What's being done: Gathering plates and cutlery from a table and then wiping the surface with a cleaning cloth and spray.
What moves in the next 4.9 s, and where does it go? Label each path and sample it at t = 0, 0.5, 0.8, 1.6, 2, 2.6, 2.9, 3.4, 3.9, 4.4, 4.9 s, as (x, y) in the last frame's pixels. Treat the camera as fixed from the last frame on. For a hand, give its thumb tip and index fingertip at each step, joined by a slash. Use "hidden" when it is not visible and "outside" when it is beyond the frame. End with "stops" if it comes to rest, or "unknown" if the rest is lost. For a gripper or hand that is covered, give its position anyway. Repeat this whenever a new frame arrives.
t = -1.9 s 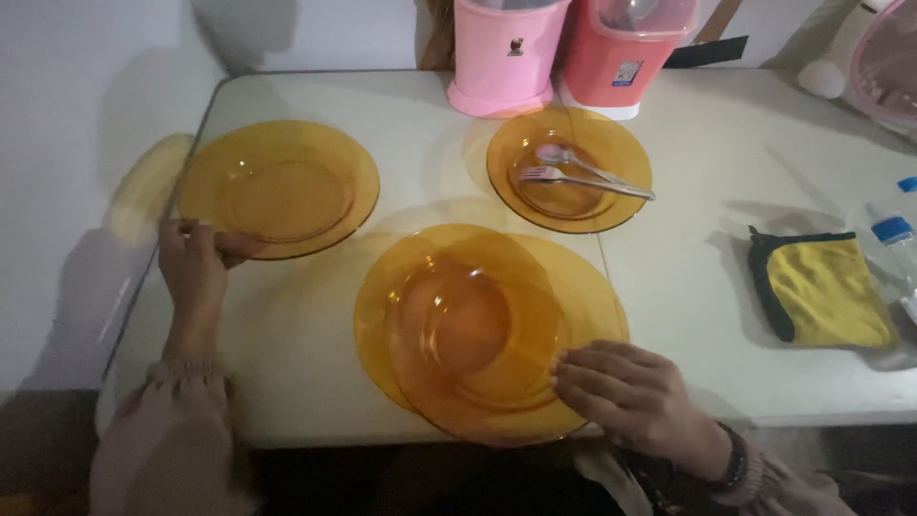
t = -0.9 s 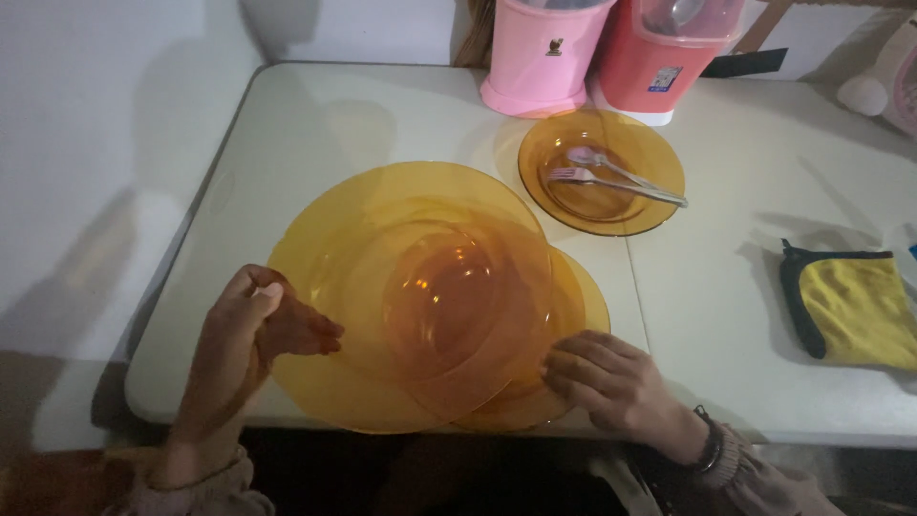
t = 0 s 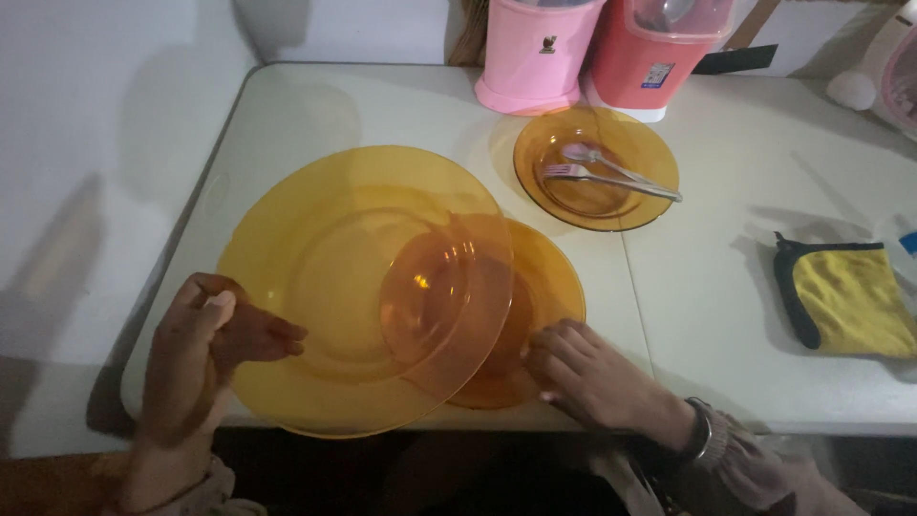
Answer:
amber glass plate: (364, 290) (445, 304) (488, 313) (479, 311) (479, 316) (487, 322) (487, 322) (487, 322) (487, 322) (487, 322) hidden
amber glass plate: (596, 168) (596, 168) (596, 168) (596, 168) (596, 168) (596, 168) (595, 181) (603, 176) (578, 171) (510, 286) (494, 311)
metal spoon: (610, 165) (610, 165) (610, 165) (610, 165) (610, 165) (610, 165) (610, 165) (632, 169) (623, 155) (556, 257) (535, 280)
metal fork: (606, 179) (606, 179) (606, 179) (606, 179) (606, 179) (606, 179) (606, 179) (626, 182) (617, 172) (545, 279) (528, 305)
left hand: (224, 290)/(240, 295) (320, 295)/(325, 295) (388, 297)/(383, 303) (396, 313)/(368, 275) (397, 317)/(369, 289) (434, 213)/(420, 216) (495, 183)/(487, 196) (519, 178)/(518, 183) (470, 170)/(475, 172) (405, 288)/(400, 301) (399, 324)/(385, 345)
right hand: (540, 400)/(526, 355) (605, 300)/(578, 253) (582, 282)/(581, 228) (563, 287)/(559, 238) (560, 291)/(554, 242) (702, 158)/(691, 157) (677, 179)/(666, 176) (678, 186)/(664, 174) (674, 174)/(655, 163) (613, 272)/(598, 249) (592, 293)/(581, 263)

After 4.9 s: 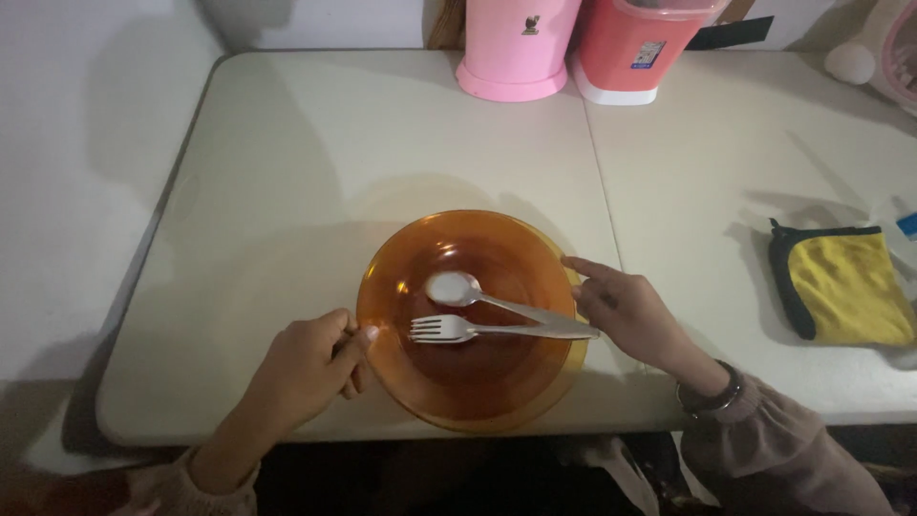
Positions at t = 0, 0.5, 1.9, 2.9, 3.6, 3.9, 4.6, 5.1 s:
amber glass plate: (471, 320) (468, 316) (510, 298) (692, 227) (740, 170) (749, 141) (737, 143) (767, 126)
metal spoon: (504, 304) (496, 299) (545, 285) (734, 224) (775, 173) (781, 138) (769, 141) (797, 123)
metal fork: (499, 330) (490, 324) (532, 312) (714, 246) (755, 189) (763, 158) (750, 155) (781, 138)
left hand: (372, 334)/(359, 357) (366, 324)/(343, 341) (404, 281)/(416, 275) (613, 178)/(606, 188) (676, 122)/(663, 131) (695, 94)/(679, 110) (690, 100)/(676, 119) (712, 129)/(689, 137)
right hand: (575, 293)/(565, 259) (568, 292)/(561, 258) (605, 261)/(591, 228) (799, 219)/(779, 195) (844, 168)/(823, 174) (841, 135)/(824, 145) (830, 132)/(815, 149) (818, 191)/(830, 150)

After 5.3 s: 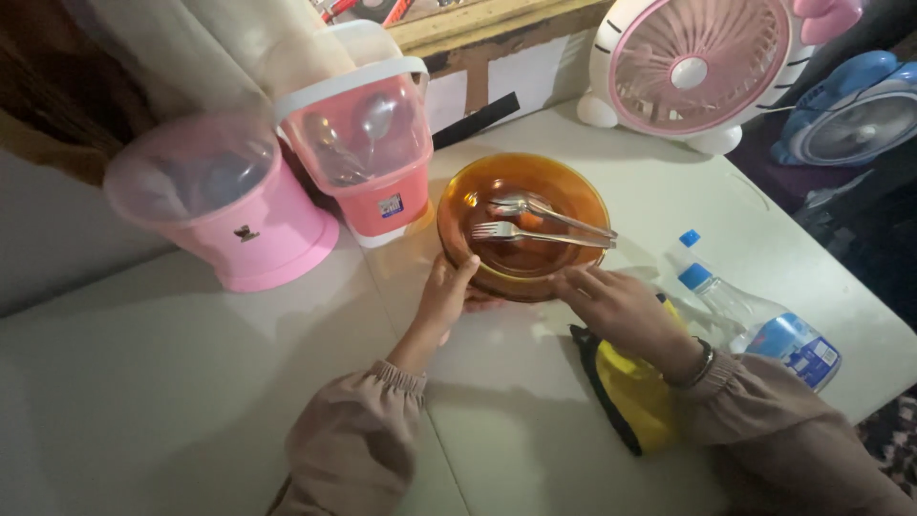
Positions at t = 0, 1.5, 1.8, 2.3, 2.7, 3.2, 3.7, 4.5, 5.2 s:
amber glass plate: (523, 225) (504, 160) stops
metal spoon: (549, 215) (525, 149) stops
metal fork: (537, 236) (517, 165) stops
yellow cloth with dark trim: (630, 390) (630, 390) (630, 390) (630, 390) (630, 390) (639, 368) (534, 423) (535, 418) (464, 395)
clear spray bottle with blue nozzle: (759, 327) (759, 327) (759, 327) (674, 406) outside outside outside outside outside
left hand: (474, 256)/(472, 245) (392, 291)/(391, 274) (448, 349)/(451, 334) (532, 445)/(529, 386) outside/(481, 461) outside outside outside outside
right hand: (573, 300)/(554, 278) (610, 269)/(618, 202) (707, 340)/(740, 255) (677, 415)/(646, 353) outside/(505, 462) (593, 398)/(632, 350) (530, 486)/(522, 424) (511, 437)/(513, 376) (436, 419)/(429, 355)

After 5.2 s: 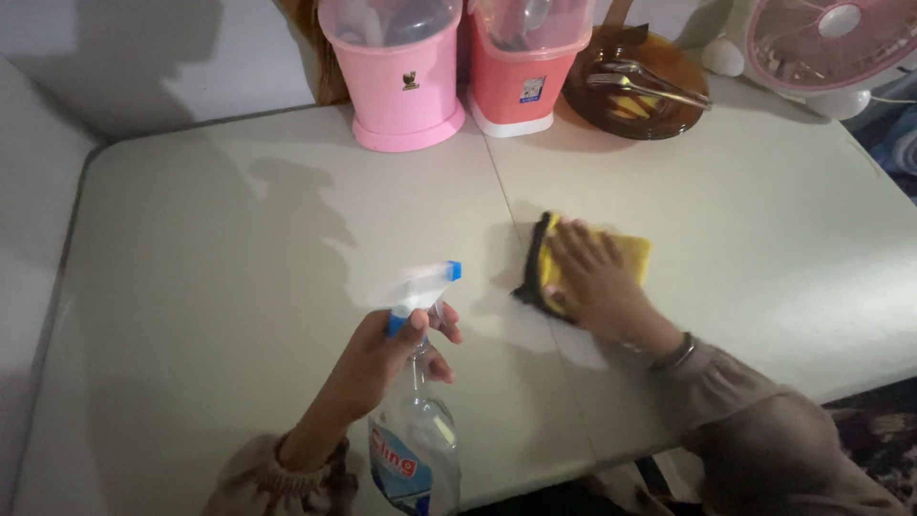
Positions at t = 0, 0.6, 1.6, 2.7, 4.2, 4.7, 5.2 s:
yellow cloth with dark trim: (582, 271) (563, 256) (647, 234) (538, 288) (565, 188) (540, 246) (497, 247)
clear spray bottle with blue nozzle: (411, 409) (388, 379) (387, 388) (391, 390) (372, 374) (374, 362) (374, 380)
left hand: (419, 309)/(447, 322) (386, 310)/(421, 327) (363, 304)/(414, 322) (369, 311)/(422, 330) (375, 324)/(422, 323) (378, 324)/(423, 340) (371, 320)/(424, 339)
right hand: (549, 289)/(554, 232) (528, 295)/(522, 233) (696, 231)/(666, 218) (561, 329)/(509, 294) (570, 237)/(542, 196) (556, 293)/(517, 254) (527, 284)/(470, 256)

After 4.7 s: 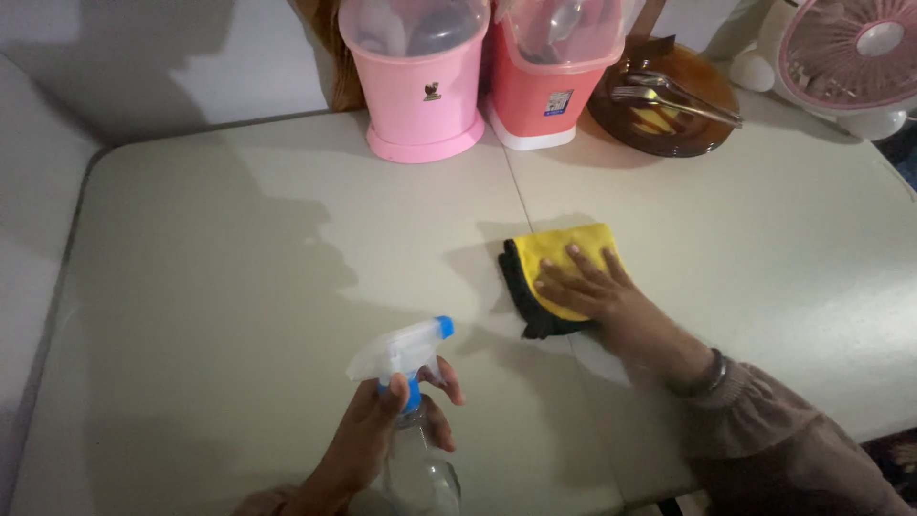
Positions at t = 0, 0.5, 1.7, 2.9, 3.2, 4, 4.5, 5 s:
yellow cloth with dark trim: (563, 277) (519, 277) (499, 311) (526, 304) (572, 301) (545, 282) (582, 314) (587, 327)
clear spray bottle with blue nozzle: (414, 441) (416, 450) (416, 462) (417, 456) (415, 448) (416, 442) (421, 451) (418, 453)
right hand: (578, 324)/(538, 284) (547, 314)/(490, 286) (549, 350)/(467, 326) (559, 342)/(494, 303) (609, 344)/(535, 305) (567, 317)/(511, 277) (626, 363)/(542, 319) (607, 360)/(543, 326)

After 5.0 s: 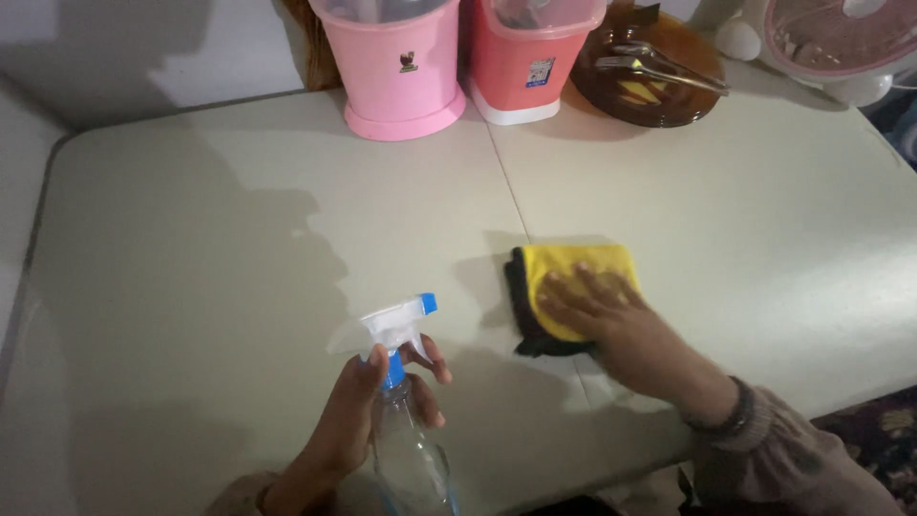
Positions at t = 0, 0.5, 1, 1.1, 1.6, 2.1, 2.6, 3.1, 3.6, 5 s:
yellow cloth with dark trim: (573, 297) (551, 318) (558, 311) (556, 328) (582, 317) (622, 336) (652, 384) (668, 415) (653, 404) (719, 348)
clear spray bottle with blue nozzle: (404, 426) (406, 425) (404, 424) (405, 423) (410, 422) (413, 423) (421, 426) (485, 413) (499, 394) (474, 383)
left hand: (370, 340)/(432, 358) (366, 342)/(431, 359) (370, 341)/(431, 359) (368, 340)/(429, 357) (371, 337)/(434, 355) (375, 341)/(436, 354) (389, 346)/(437, 342) (475, 339)/(507, 347) (479, 322)/(522, 350) (452, 328)/(496, 354)
right hand: (593, 328)/(529, 297) (586, 364)/(508, 325) (600, 344)/(522, 313) (593, 369)/(519, 334) (583, 363)/(539, 309) (626, 392)/(573, 326) (690, 436)/(607, 375) (729, 470)/(622, 422) (700, 466)/(615, 419) (763, 391)/(677, 336)

